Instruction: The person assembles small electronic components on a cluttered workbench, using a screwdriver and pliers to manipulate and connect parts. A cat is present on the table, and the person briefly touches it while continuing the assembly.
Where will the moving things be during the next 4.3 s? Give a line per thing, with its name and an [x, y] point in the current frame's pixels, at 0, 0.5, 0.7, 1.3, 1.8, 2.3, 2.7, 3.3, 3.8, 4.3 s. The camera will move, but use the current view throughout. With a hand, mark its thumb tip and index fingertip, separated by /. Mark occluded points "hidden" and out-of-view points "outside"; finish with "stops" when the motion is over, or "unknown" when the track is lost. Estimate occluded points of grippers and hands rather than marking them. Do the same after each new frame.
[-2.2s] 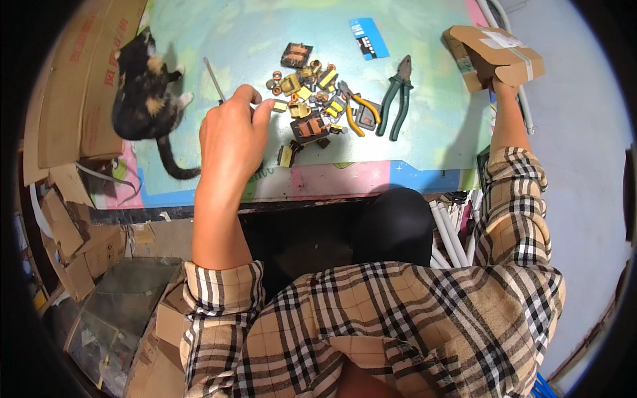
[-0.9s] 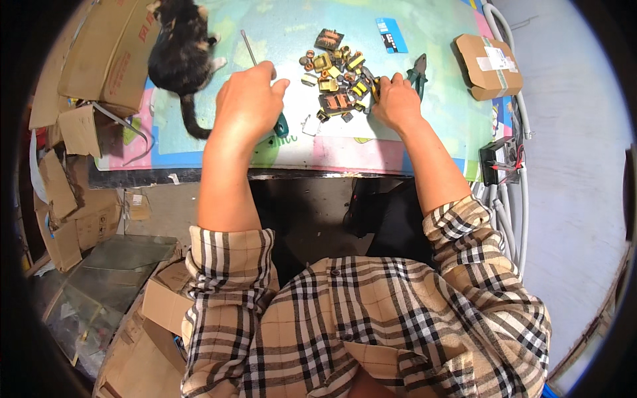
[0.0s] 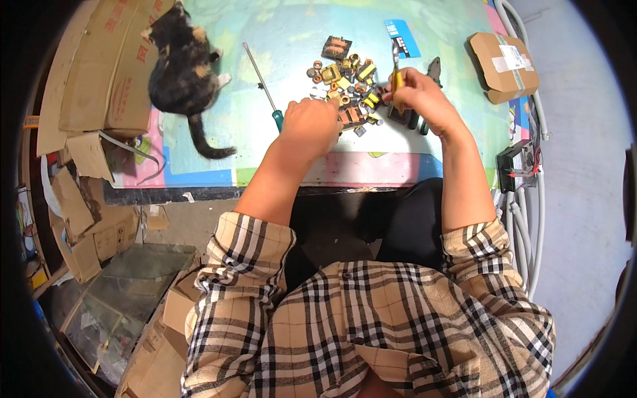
yellow-handled pliers: [396, 72] [372, 83] [366, 92] [394, 80] [373, 81] [369, 73] [374, 55] [348, 61] [347, 62] [344, 79]
small dark coil component: hidden hidden hidden hidden hidden hidden [314, 56] [285, 61] [291, 55] [289, 58]
left hand: [336, 127]/[330, 111] [331, 125]/[324, 113] [320, 114]/[317, 94] [326, 117]/[327, 86] [336, 100]/[333, 83] [341, 85]/[340, 84] [307, 50]/[309, 58] [272, 55]/[276, 57] [280, 50]/[280, 55] [278, 53]/[279, 58]
right hand: [394, 91]/[391, 83] [373, 92]/[377, 91] [368, 110]/[369, 102] [397, 99]/[397, 97] [382, 99]/[386, 92] [364, 84]/[374, 95] [349, 67]/[341, 87] [340, 91]/[338, 78] [337, 95]/[339, 83] [320, 104]/[336, 107]

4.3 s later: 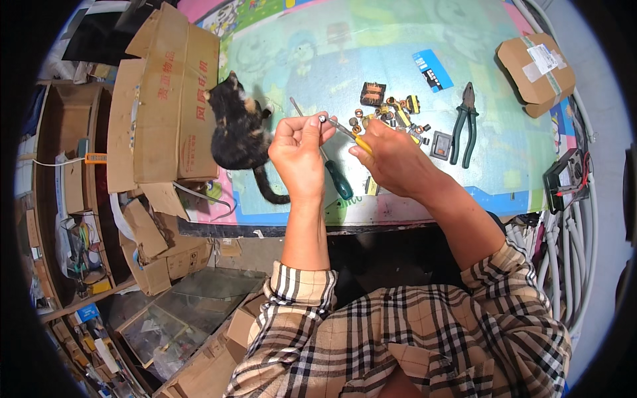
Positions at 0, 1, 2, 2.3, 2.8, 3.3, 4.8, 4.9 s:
left hand: [313, 116]/[315, 119] [324, 124]/[324, 116] [322, 118]/[318, 108] [321, 119]/[313, 107] [321, 123]/[319, 113] [326, 126]/[324, 117] [314, 122]/[320, 113] [311, 124]/[320, 119]
right hand: [354, 153]/[370, 152] [359, 149]/[373, 142] [351, 152]/[369, 164] [361, 151]/[373, 146] [366, 147]/[378, 141] [365, 150]/[381, 147] [355, 153]/[372, 162] [356, 154]/[373, 156]

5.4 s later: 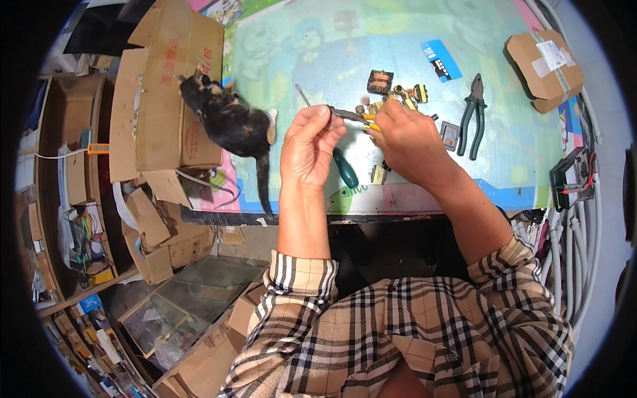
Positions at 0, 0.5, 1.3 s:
yellow-handled pliers: [366, 120] [366, 122] [381, 106]
small dark coil component: [330, 108] [331, 108] [318, 107]
left hand: [321, 110]/[323, 110] [323, 111]/[322, 113] [305, 109]/[311, 107]
right hand: [374, 133]/[387, 131] [370, 135]/[386, 134] [370, 116]/[381, 129]

